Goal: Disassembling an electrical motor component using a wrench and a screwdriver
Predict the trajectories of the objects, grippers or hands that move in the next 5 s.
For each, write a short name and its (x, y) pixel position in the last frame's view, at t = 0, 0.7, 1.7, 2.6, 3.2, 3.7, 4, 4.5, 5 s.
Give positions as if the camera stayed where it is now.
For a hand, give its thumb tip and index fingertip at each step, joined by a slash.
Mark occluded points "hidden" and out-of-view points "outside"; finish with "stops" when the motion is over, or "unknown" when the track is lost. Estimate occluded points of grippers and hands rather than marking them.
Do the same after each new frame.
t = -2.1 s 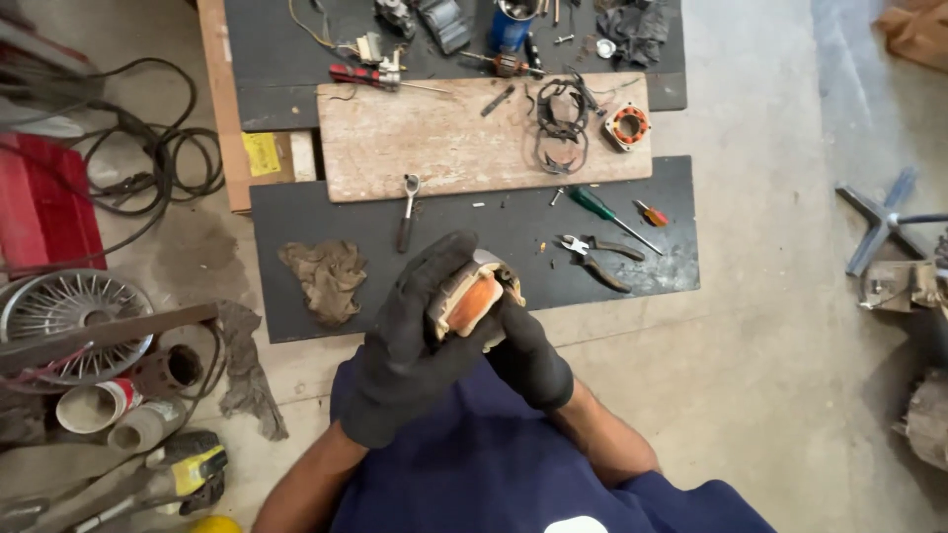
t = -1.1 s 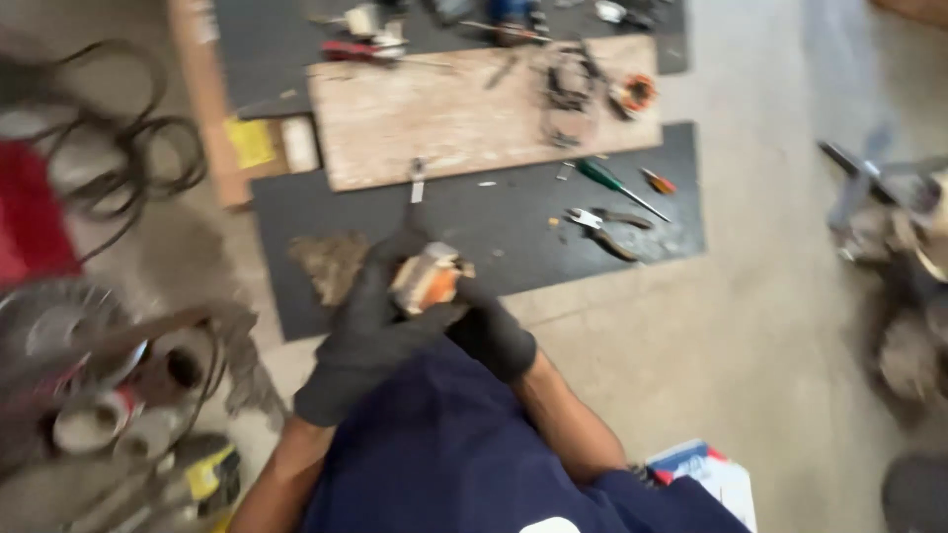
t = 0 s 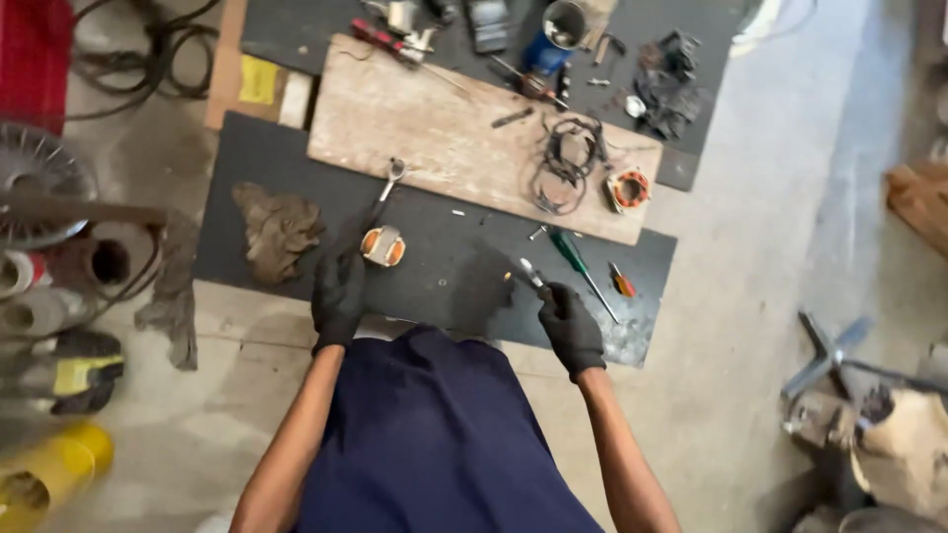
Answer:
dark-handled pliers: (538, 281) (430, 273) (423, 266) (423, 268) (422, 269) (422, 276) stops
ratchet socket wrench: (384, 194) (384, 194) (384, 194) (384, 194) (396, 195) (405, 205) stops
left hand: (357, 262)/(340, 253) (388, 210)/(380, 223) (382, 206)/(377, 218) (391, 210)/(380, 215) (393, 199)/(385, 223) (388, 199)/(384, 222) (385, 199)/(385, 219) (382, 192)/(379, 211) (391, 201)/(383, 221)
right hand: (542, 305)/(549, 286) (435, 289)/(441, 268) (429, 280)/(430, 254) (432, 285)/(430, 254) (428, 282)/(434, 262) (429, 290)/(436, 272) (427, 286)/(434, 269) (428, 288)/(430, 270) (433, 304)/(433, 270)

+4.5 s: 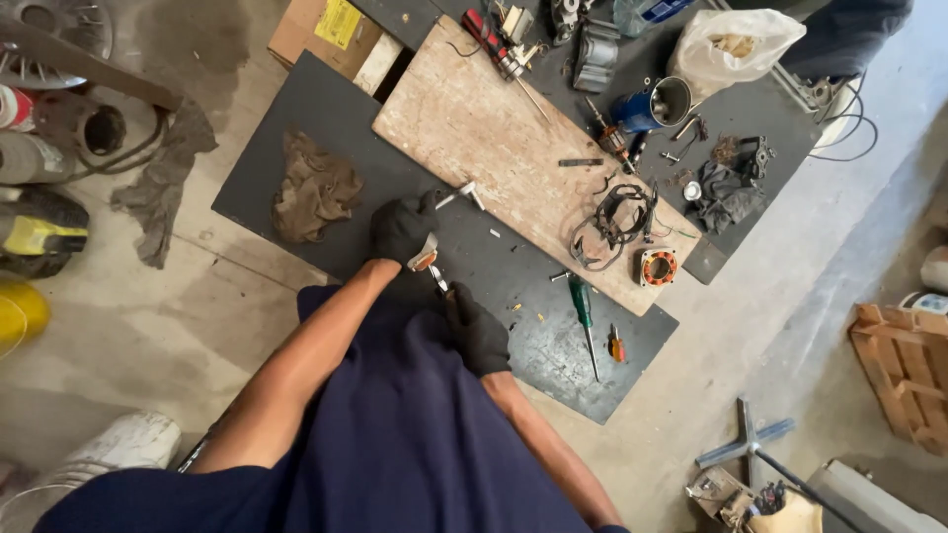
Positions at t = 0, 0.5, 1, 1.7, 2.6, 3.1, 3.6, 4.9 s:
right hand: (447, 306)/(453, 286) (442, 316)/(454, 285) (443, 314)/(451, 290) (438, 300)/(456, 285) (433, 330)/(452, 311) (458, 323)/(462, 284) (443, 314)/(450, 289) (443, 311)/(449, 286)

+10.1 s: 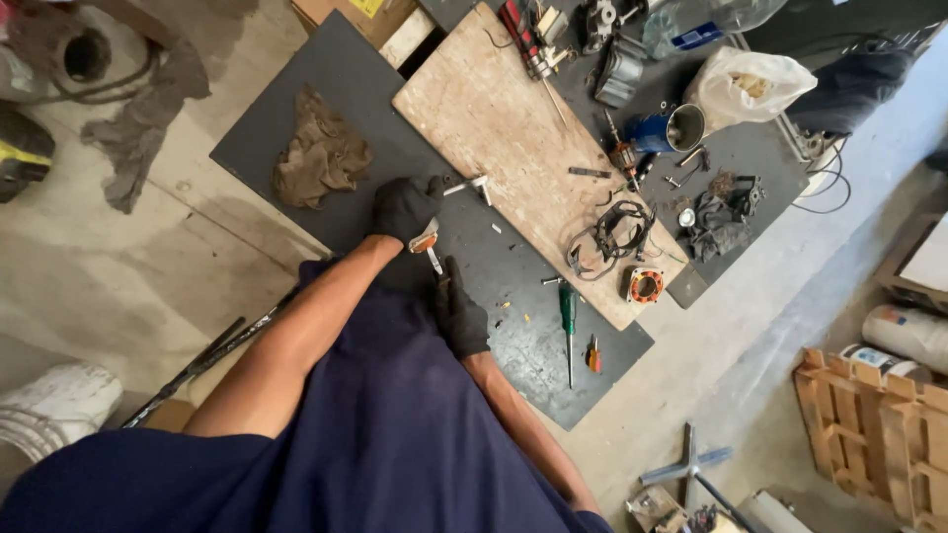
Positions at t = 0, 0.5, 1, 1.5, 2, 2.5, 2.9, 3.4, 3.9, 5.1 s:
left hand: (438, 182)/(426, 193) (437, 185)/(423, 197) (435, 174)/(426, 199) (443, 200)/(431, 215) (438, 201)/(427, 214) (442, 202)/(427, 212) (439, 205)/(429, 215) (439, 202)/(425, 217) (433, 196)/(413, 188) (450, 205)/(441, 209)
right hand: (441, 293)/(454, 259) (433, 289)/(455, 267) (432, 278)/(458, 279) (439, 294)/(454, 269) (448, 307)/(458, 285) (450, 305)/(461, 281) (451, 304)/(459, 279) (444, 297)/(456, 271) stops

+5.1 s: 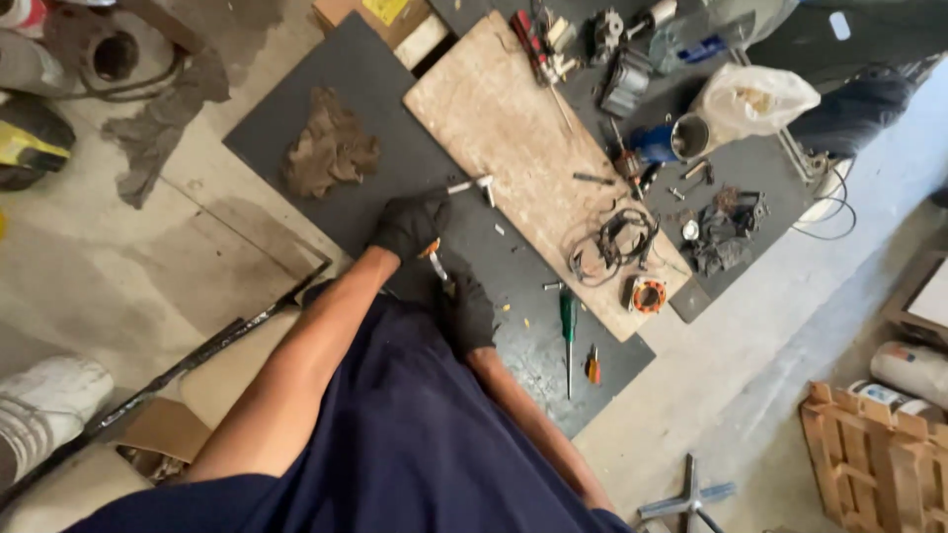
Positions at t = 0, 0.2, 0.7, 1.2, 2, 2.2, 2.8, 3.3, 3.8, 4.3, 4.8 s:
left hand: (452, 205)/(443, 209) (450, 208)/(440, 211) (449, 204)/(437, 216) (440, 202)/(427, 216) (449, 201)/(431, 217) (448, 199)/(431, 219) (454, 200)/(431, 217) (448, 200)/(431, 221) (449, 197)/(435, 210) (448, 203)/(421, 219) (443, 205)/(422, 217)
right hand: (441, 288)/(450, 276) (446, 284)/(459, 279) (444, 286)/(455, 274) (446, 294)/(454, 277) (440, 296)/(449, 275) (442, 296)/(454, 266) (445, 290)/(452, 270) (458, 286)/(462, 294) (455, 272)/(464, 281) (433, 302)/(451, 281) (444, 304)/(458, 278)

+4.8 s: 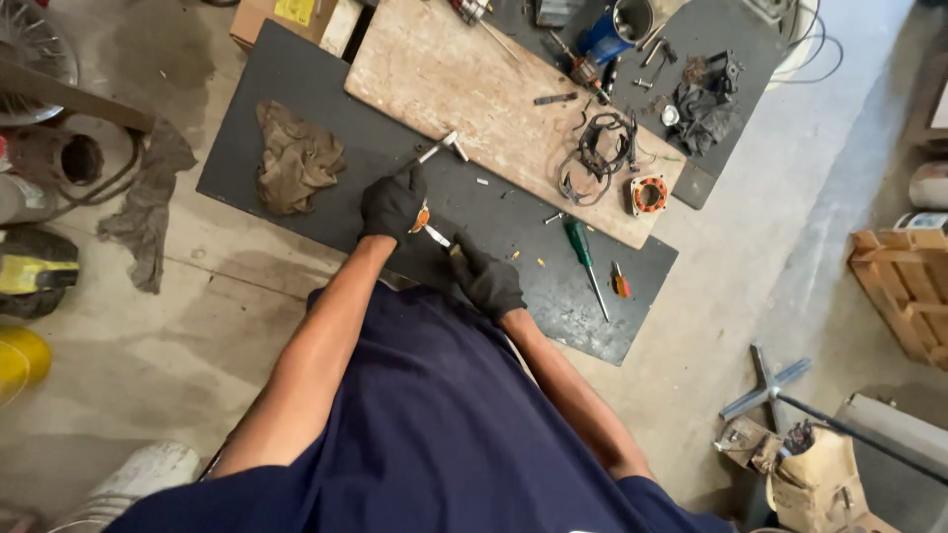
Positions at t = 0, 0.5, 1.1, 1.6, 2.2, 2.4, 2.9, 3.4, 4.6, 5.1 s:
dark-handled pliers: (446, 244) (445, 238) (446, 235) (458, 229) (448, 235) (446, 236) stops
left hand: (420, 166)/(406, 187) (421, 165)/(403, 159) (421, 182)/(410, 173) (423, 158)/(414, 180) (421, 165)/(411, 190) (416, 164)/(405, 187) (422, 164)/(406, 162) (417, 170)/(405, 167) (432, 162)/(419, 180) (430, 156)/(412, 174)

